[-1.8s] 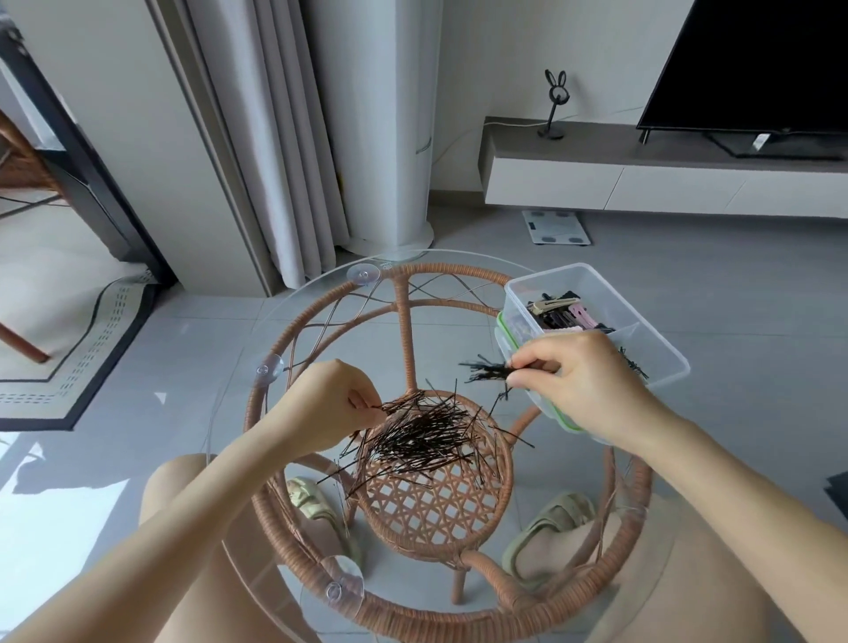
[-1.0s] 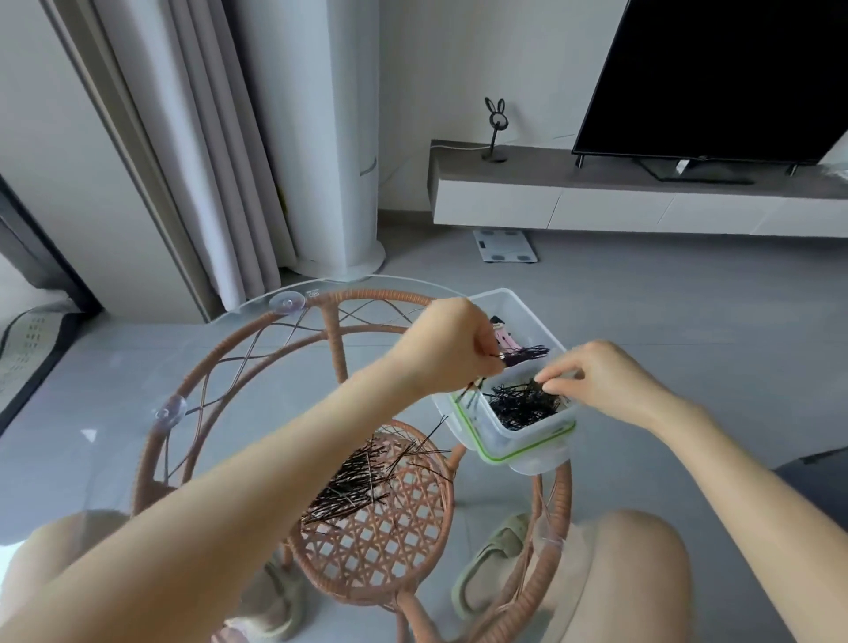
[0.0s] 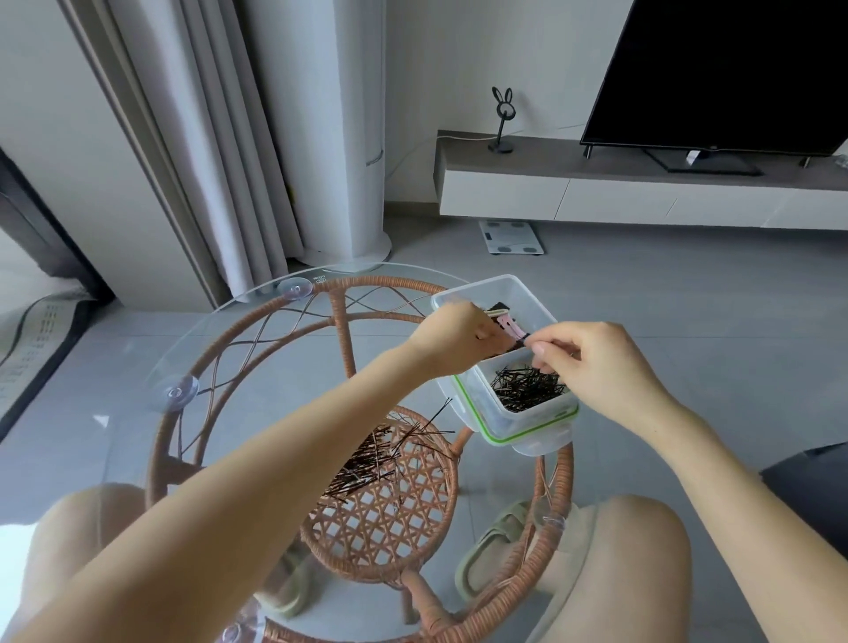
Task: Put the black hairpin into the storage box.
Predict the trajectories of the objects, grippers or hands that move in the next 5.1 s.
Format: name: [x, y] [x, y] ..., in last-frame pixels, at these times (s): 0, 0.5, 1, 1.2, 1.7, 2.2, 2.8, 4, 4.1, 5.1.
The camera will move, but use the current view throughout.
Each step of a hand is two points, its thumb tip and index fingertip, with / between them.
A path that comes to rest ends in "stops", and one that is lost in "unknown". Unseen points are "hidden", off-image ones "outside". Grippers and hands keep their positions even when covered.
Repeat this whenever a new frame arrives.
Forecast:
bunch of black hairpins: [368, 461] [368, 461] [367, 440] [364, 449] [357, 438] [356, 400] [530, 342] hidden hidden hidden
bunch of black hairpins: hidden hidden hidden hidden hidden hidden hidden [366, 447] [366, 447] [361, 474]
left hand: [509, 335]/[490, 350] [312, 444]/[308, 406] [353, 414]/[338, 382] [329, 549]/[331, 408] [343, 453]/[341, 431] [331, 404]/[329, 400] [502, 339]/[478, 357] [343, 444]/[345, 404] [351, 446]/[355, 403] [350, 401]/[365, 391]
right hand: [538, 344]/[522, 346] [400, 453]/[425, 400] [364, 456]/[396, 375] [375, 529]/[364, 390] [361, 444]/[340, 415] [362, 401]/[353, 383] [542, 343]/[532, 331] [478, 532]/[491, 465] [456, 516]/[463, 485] [391, 429]/[369, 416]

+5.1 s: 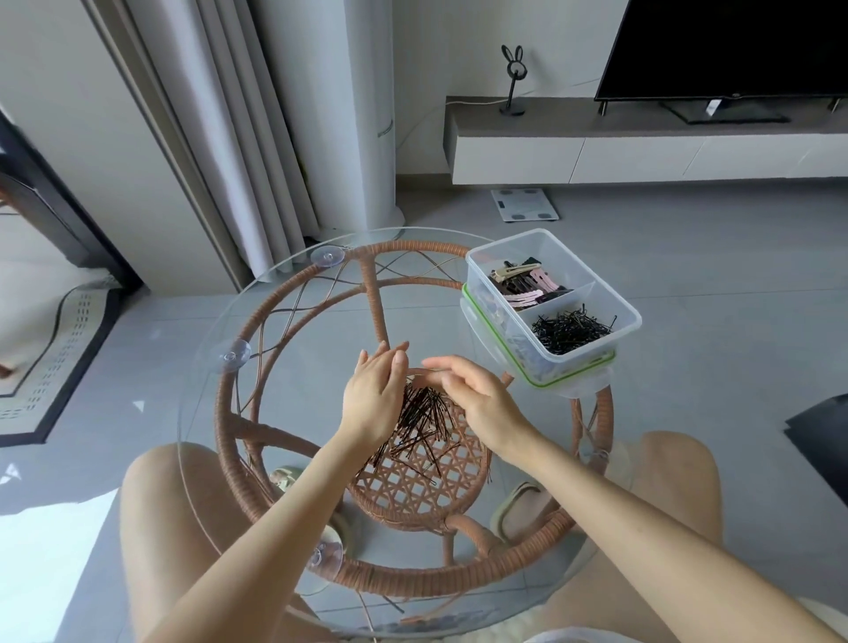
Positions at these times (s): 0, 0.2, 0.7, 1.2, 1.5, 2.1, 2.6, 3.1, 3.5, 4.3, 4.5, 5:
bunch of black hairpins: [416, 416] [429, 421] [407, 413] [411, 414] [413, 422] [371, 419] [427, 335] [577, 303] hidden hidden hidden hidden
bunch of black hairpins: hidden hidden hidden hidden hidden [425, 392] [555, 285] [589, 298] hidden hidden hidden hidden
bunch of black hairpins: hidden hidden hidden hidden hidden [420, 422] [420, 422] [420, 422] [420, 422] [402, 435] [407, 435] [410, 437]
left hand: [400, 351]/[410, 344] [422, 381]/[435, 369] [414, 432]/[379, 417] [420, 434]/[375, 427] [420, 439]/[389, 413] [378, 422]/[369, 413] [441, 329]/[432, 327] [578, 307]/[560, 307] [555, 283]/[528, 294] [414, 443]/[396, 394] [406, 448]/[390, 383] [394, 449]/[411, 395]
right hand: [441, 375]/[419, 364] [509, 394]/[494, 380] [470, 469]/[476, 456] [444, 412]/[418, 358] [429, 410]/[399, 390] [442, 392]/[450, 391] [569, 288]/[569, 287] [597, 295]/[587, 299] [587, 271]/[579, 289] [420, 438]/[394, 403] [431, 492]/[442, 387] [405, 496]/[416, 390]

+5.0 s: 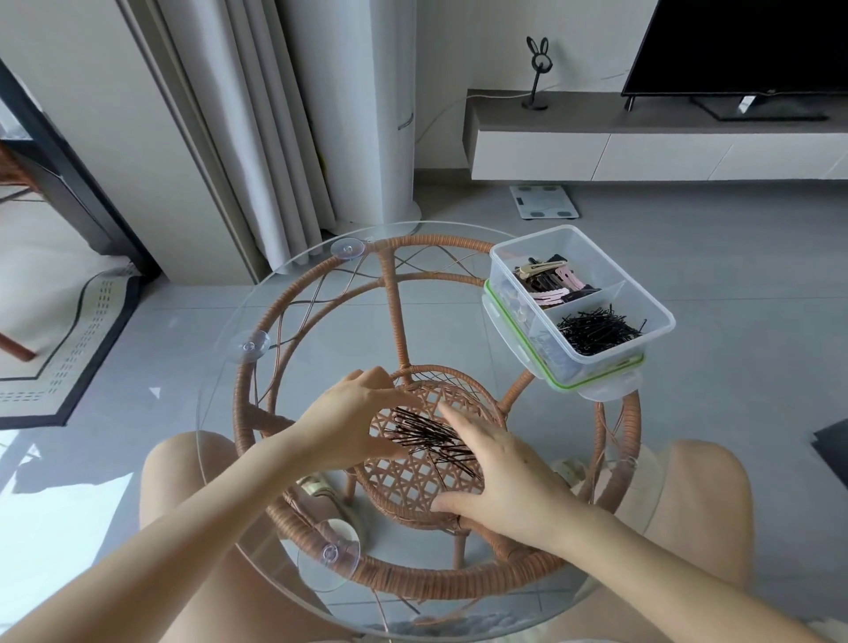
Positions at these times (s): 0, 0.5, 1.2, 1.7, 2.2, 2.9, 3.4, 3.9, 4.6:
bunch of black hairpins: [427, 435] [431, 430] [410, 404] [518, 311] [595, 324] hidden hidden hidden hidden
bunch of black hairpins: hidden hidden [476, 440] [476, 440] [476, 440] [476, 440] [476, 440] [476, 440] [414, 440]
left hand: [414, 448]/[432, 393] [427, 424]/[424, 411] [410, 408]/[408, 400] [531, 307]/[515, 316] [622, 321]/[585, 319] [382, 431]/[359, 409] [388, 421]/[388, 403] [412, 411]/[394, 384] [421, 456]/[414, 411]
right hand: [426, 497]/[439, 389] [473, 419]/[455, 417] [568, 321]/[567, 324] [601, 302]/[590, 300] [664, 296]/[662, 317] [451, 380]/[443, 350] [544, 424]/[530, 399] [487, 423]/[468, 390] [442, 426]/[443, 425]

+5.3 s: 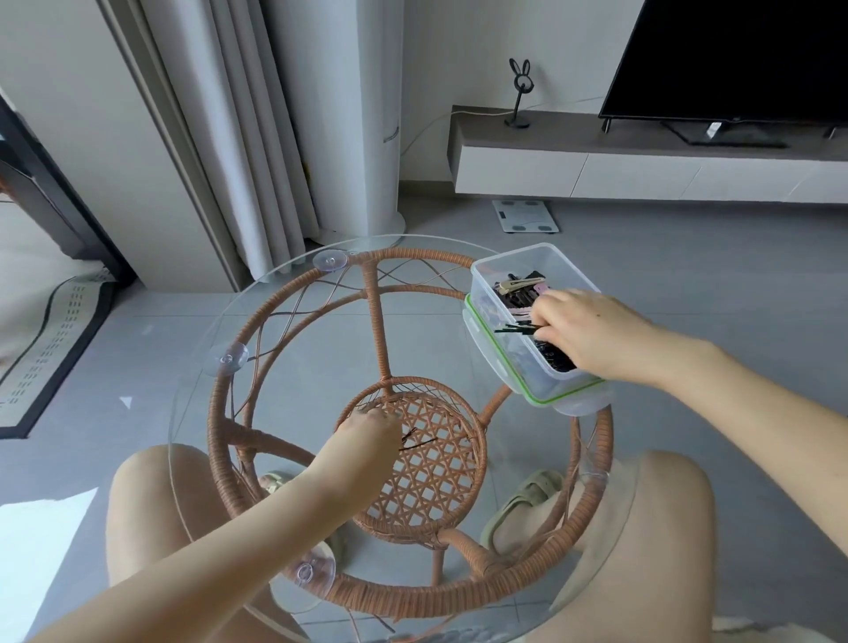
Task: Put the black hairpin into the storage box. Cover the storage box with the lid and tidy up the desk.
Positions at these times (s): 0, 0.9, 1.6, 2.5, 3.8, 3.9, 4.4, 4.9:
clear plastic storage box: [543, 321] [543, 321] [543, 321] [548, 331] [413, 391] stops
green-rimmed lid with flower print: [533, 363] [533, 363] [533, 363] [533, 363] [481, 242] [420, 262] [410, 357] [416, 365]
bunch of black hairpins: [411, 440] [579, 299] hidden hidden hidden hidden hidden hidden
left hand: [383, 433]/[393, 436] [567, 307]/[561, 308] [496, 288]/[448, 285] [495, 330]/[499, 328] [344, 241]/[366, 273] [295, 220]/[348, 265] [315, 379]/[308, 381] [319, 384]/[311, 380]
right hand: [530, 332]/[544, 333] [609, 314]/[605, 323] [449, 487]/[478, 461] [586, 311]/[569, 313] [543, 229]/[537, 200] [493, 265]/[478, 241] [497, 390]/[455, 390] [514, 416]/[460, 413]

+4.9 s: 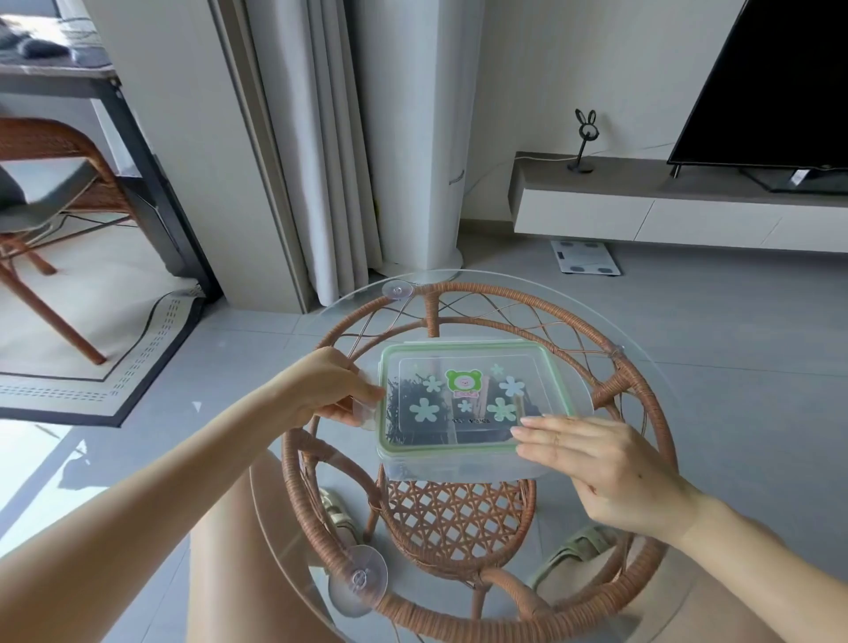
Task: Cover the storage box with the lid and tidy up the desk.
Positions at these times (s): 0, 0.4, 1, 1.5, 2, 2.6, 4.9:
clear plastic storage box: [469, 418] [469, 418] [469, 418] [468, 418] [448, 413] [442, 415] [413, 432]
green-rimmed lid with flower print: [472, 394] [472, 397] [472, 398] [470, 396] [451, 403] [445, 400] [410, 421]
left hand: [382, 402]/[376, 398] [380, 400]/[372, 398] [381, 399]/[351, 399] [394, 376]/[365, 418] [411, 325]/[387, 349] [399, 395]/[374, 445] [368, 409]/[369, 417]
right hand: [568, 454]/[514, 444] [565, 377]/[567, 349] [543, 380]/[576, 414] [540, 388]/[555, 418] [489, 452]/[507, 515] [489, 391]/[525, 423] [476, 352]/[502, 340]

